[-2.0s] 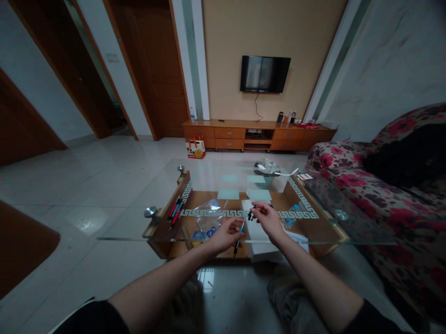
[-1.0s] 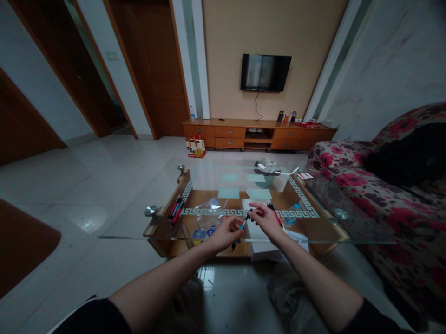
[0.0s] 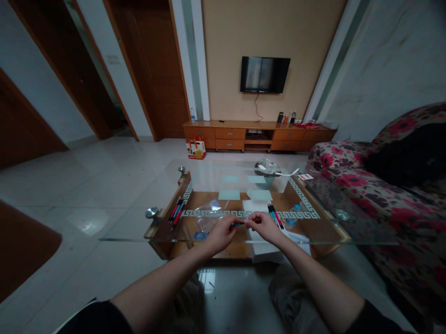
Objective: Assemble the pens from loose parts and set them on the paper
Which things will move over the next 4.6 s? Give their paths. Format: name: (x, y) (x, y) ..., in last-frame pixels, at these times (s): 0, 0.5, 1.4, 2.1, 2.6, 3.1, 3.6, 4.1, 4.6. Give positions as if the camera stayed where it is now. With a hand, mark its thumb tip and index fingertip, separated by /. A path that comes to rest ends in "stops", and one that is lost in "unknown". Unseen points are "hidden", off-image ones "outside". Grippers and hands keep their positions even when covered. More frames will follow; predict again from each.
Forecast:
right hand: (247, 221)/(249, 224) (247, 221)/(247, 222) (247, 223)/(249, 229) (255, 211)/(253, 214) (256, 223)/(252, 218) (251, 232)/(246, 214) (251, 224)/(247, 212) (254, 211)/(253, 207) (253, 212)/(252, 209)

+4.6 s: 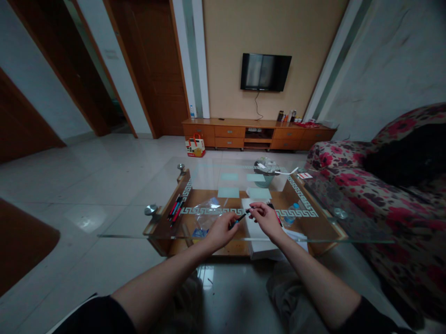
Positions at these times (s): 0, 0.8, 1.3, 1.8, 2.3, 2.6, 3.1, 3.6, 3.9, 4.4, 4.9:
small pen tip: (248, 211) (247, 213) (247, 215) (246, 218) (244, 219) hidden hidden hidden hidden hidden hidden
right hand: (252, 210)/(251, 207) (247, 217)/(247, 210) (246, 220)/(245, 211) (245, 222)/(244, 215) (248, 224)/(243, 214) (249, 217)/(247, 210) (257, 212)/(256, 207) (255, 219)/(250, 215) (253, 221)/(248, 217) (252, 222)/(249, 218) (250, 217)/(247, 215)

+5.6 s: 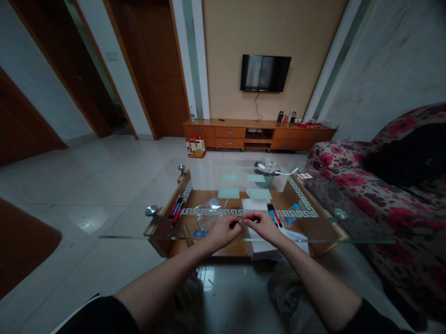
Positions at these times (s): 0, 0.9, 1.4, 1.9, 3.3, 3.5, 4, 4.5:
blue and black pen: (235, 223) (237, 223) (237, 225) (238, 226) (239, 221) (241, 219) (241, 215) (247, 220)
black pen cap: (248, 219) (249, 223) (248, 224) (248, 225) (248, 219) (249, 217) (248, 208) (252, 207)
left hand: (239, 225)/(242, 227) (241, 227)/(245, 225) (241, 230)/(243, 228) (241, 230)/(245, 227) (240, 225)/(241, 224) (237, 221)/(237, 224) (241, 220)/(239, 222) (249, 242)/(247, 227)
right hand: (245, 221)/(243, 218) (245, 224)/(243, 221) (244, 224)/(243, 226) (243, 226)/(242, 226) (249, 217)/(249, 223) (253, 213)/(254, 221) (251, 210)/(250, 218) (252, 210)/(249, 213)

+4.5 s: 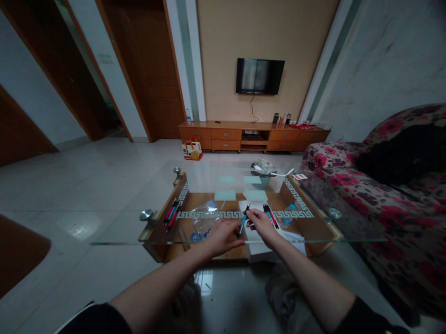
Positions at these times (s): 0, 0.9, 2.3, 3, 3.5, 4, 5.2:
blue and black pen: (243, 222) (266, 208) (267, 218) stops
red and black pen: hidden hidden hidden (175, 205) (203, 208) (235, 220) (235, 223)
black pen cap: (247, 209) (266, 196) (265, 209) (265, 209) hidden hidden hidden
left hand: (245, 245)/(244, 230) (255, 239)/(246, 223) (185, 209)/(183, 205) (177, 212)/(179, 208) (202, 210)/(207, 206) (232, 225)/(237, 220) (233, 225)/(234, 225)
right hand: (248, 212)/(246, 215) (264, 205)/(264, 201) (278, 216)/(275, 216) (280, 213)/(276, 213) (261, 210)/(258, 208) (244, 215)/(242, 226) (239, 226)/(240, 222)

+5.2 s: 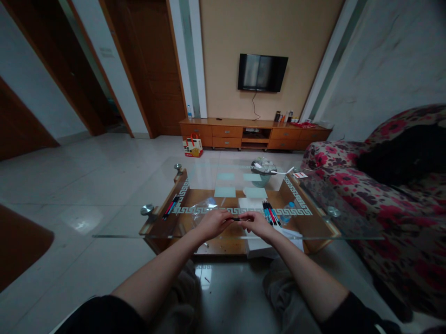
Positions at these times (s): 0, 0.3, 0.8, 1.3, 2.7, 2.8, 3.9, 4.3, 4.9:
red and black pen: (235, 219) (229, 220) (230, 219) (232, 217) (227, 215) (225, 212) (222, 209) (223, 212) (233, 219)
black pen cap: (245, 219) (248, 226) (248, 227) hidden hidden hidden hidden hidden hidden
left hand: (233, 221)/(233, 221) (233, 221)/(233, 220) (232, 221)/(236, 218) (231, 219)/(232, 217) (229, 217)/(229, 216) (227, 213)/(227, 211) (224, 211)/(224, 210) (224, 215)/(226, 213) (236, 222)/(239, 220)
right hand: (238, 222)/(239, 219) (243, 212)/(244, 223) (243, 212)/(243, 224) (242, 214)/(242, 220) (249, 209)/(248, 211) (248, 211)/(248, 213) (234, 216)/(233, 216) (238, 211)/(237, 208) (241, 211)/(243, 225)

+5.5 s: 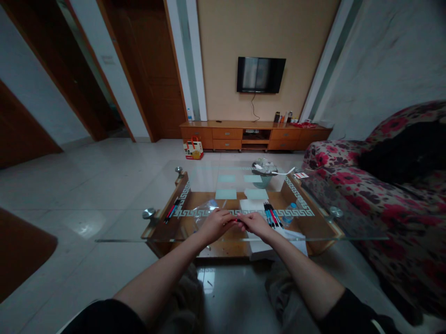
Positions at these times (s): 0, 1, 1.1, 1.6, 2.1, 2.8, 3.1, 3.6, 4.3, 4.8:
red and black pen: (232, 222) (233, 219) (233, 219) (233, 218) (232, 217) (231, 214) (228, 211) stops
left hand: (235, 223)/(236, 221) (236, 219)/(236, 218) (237, 219)/(236, 218) (236, 220)/(236, 218) (235, 218)/(235, 217) (230, 217)/(235, 212) (228, 215)/(231, 211) stops
right hand: (239, 214)/(239, 227) (240, 214)/(240, 224) (241, 214)/(240, 224) (241, 217)/(240, 218) (242, 216)/(241, 214) (250, 210)/(251, 205) (250, 208)/(249, 207) (244, 213)/(245, 210) (239, 218)/(235, 214) (240, 219)/(235, 212)

